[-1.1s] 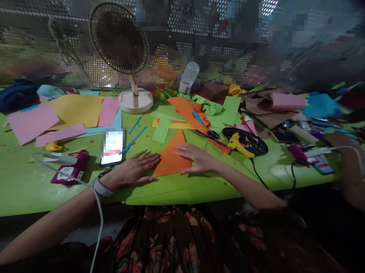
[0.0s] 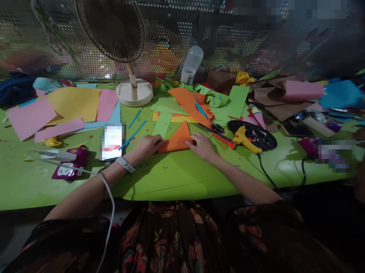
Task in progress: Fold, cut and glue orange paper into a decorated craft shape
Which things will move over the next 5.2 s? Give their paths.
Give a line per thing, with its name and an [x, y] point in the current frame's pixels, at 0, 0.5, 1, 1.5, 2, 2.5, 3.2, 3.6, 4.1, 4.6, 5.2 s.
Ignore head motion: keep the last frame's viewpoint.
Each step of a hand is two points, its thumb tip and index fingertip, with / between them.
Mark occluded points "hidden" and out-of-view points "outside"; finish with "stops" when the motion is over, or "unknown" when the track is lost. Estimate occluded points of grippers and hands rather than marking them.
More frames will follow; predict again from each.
left hand: [165, 141]/[161, 145] [164, 141]/[162, 132] [176, 170]/[180, 145] [176, 169]/[180, 145] [176, 170]/[180, 146] [176, 169]/[178, 147] [166, 147]/[170, 142] [161, 139]/[160, 131] [163, 142]/[164, 135] [165, 147]/[163, 147] [166, 147]/[165, 147]
right hand: [185, 141]/[190, 144] [185, 140]/[190, 142] [185, 138]/[190, 140] [187, 138]/[191, 139] [191, 135]/[192, 131] [184, 147]/[179, 142] [186, 143]/[181, 137] [186, 131]/[187, 129] [186, 135]/[187, 136] stops

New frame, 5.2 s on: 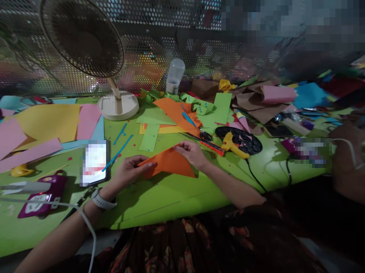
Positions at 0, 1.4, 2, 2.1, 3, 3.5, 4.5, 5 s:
orange paper sheet: [169, 162] [172, 165] [175, 165] [175, 165] [169, 163] [164, 162] [162, 162] [170, 161]
left hand: [154, 165]/[154, 164] [155, 168]/[144, 179] [157, 173]/[169, 163] [160, 173]/[169, 163] [164, 173]/[168, 159] [157, 186]/[157, 162] [152, 190]/[152, 164] [173, 185]/[172, 157]
right hand: [174, 148]/[175, 149] [175, 149]/[179, 152] [174, 149]/[178, 152] [174, 149]/[178, 151] [165, 171]/[163, 152] [166, 167]/[166, 148] [167, 167]/[164, 148] [169, 163]/[167, 147]

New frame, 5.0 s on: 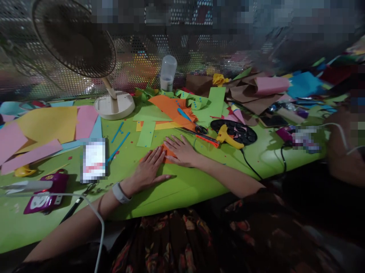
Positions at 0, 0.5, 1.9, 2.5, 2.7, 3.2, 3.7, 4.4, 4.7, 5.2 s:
orange paper sheet: [167, 155] [159, 155] [162, 152] [156, 156] [152, 153] [158, 148] [155, 151] [155, 148] stops
orange utility knife: [206, 140] [206, 140] [206, 140] [197, 136] [197, 136] [198, 135] [191, 137] [181, 148] [180, 151] [180, 153]
left hand: [170, 177]/[168, 151] [150, 183]/[147, 157] [144, 155]/[152, 148] [142, 152]/[154, 151] [136, 142]/[147, 138] [160, 166]/[159, 147] [145, 156]/[154, 150] [159, 177]/[160, 154] stops
right hand: [166, 157]/[163, 142] [164, 157]/[165, 141] [181, 138]/[179, 135] [201, 138]/[199, 131] [200, 139]/[197, 130] [201, 140]/[197, 128] [196, 144]/[188, 134] [185, 151]/[179, 145] [185, 153]/[178, 148] [184, 156]/[177, 150]

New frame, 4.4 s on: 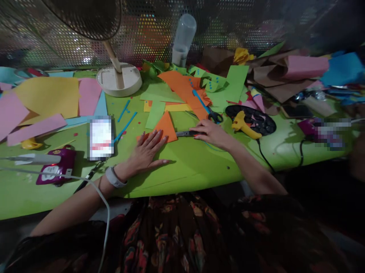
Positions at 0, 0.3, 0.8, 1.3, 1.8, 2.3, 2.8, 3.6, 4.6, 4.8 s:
orange utility knife: [192, 133] [191, 135] [190, 137] [188, 137] [186, 138] [184, 141] [188, 137] [183, 137] [174, 143] [169, 143]
right hand: [195, 136]/[189, 130] [196, 138]/[188, 132] [194, 141]/[187, 134] [191, 142]/[184, 135] [189, 143]/[182, 136] [188, 146]/[181, 139] [191, 142]/[185, 135] [186, 144]/[180, 138] [181, 147]/[175, 140] [179, 148]/[172, 142]

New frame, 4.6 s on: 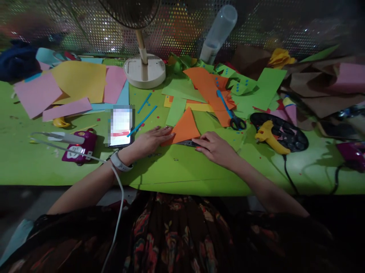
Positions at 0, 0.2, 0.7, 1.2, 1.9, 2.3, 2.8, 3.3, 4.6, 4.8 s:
orange paper sheet: [185, 128] [185, 129] [184, 129] [184, 128] [185, 127] [187, 128] [184, 128] [185, 117] [182, 135] [183, 135]
orange utility knife: [194, 143] [190, 143] [187, 146] [179, 156] [226, 116] [246, 123] stops
orange paper strip: hidden hidden hidden hidden hidden [205, 134] [229, 114] stops
left hand: [159, 140]/[174, 135] [159, 141]/[174, 135] [160, 141]/[175, 136] [161, 142]/[174, 136] [168, 138]/[163, 136] [170, 141]/[171, 129] [174, 136]/[169, 129] [172, 129]/[179, 124] [178, 144]/[179, 145] [177, 143]/[176, 146]
right hand: [197, 148]/[192, 140] [195, 149]/[189, 141] [191, 151]/[185, 143] [184, 159]/[177, 153] [210, 115]/[209, 106] [202, 123]/[199, 123] [191, 124]/[187, 108] [193, 120]/[184, 121] [187, 146]/[189, 145] [187, 145]/[190, 144]

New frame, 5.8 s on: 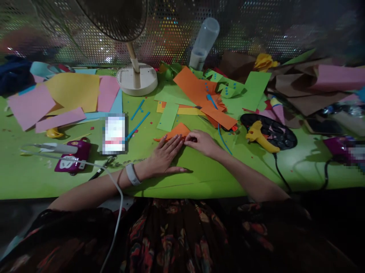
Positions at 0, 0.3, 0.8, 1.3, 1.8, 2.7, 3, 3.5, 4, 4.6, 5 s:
left hand: [185, 173]/[186, 141] [185, 170]/[185, 140] [184, 168]/[185, 140] [184, 167]/[186, 140] [184, 166]/[184, 140] [184, 166]/[183, 140] [184, 166]/[183, 141] [184, 167]/[183, 140] [184, 167]/[183, 140] [181, 164]/[182, 141] [181, 164]/[181, 141]
right hand: [184, 143]/[186, 143] [183, 142]/[186, 143] [190, 142]/[192, 143] [197, 140]/[197, 130] [178, 160]/[182, 140] unknown

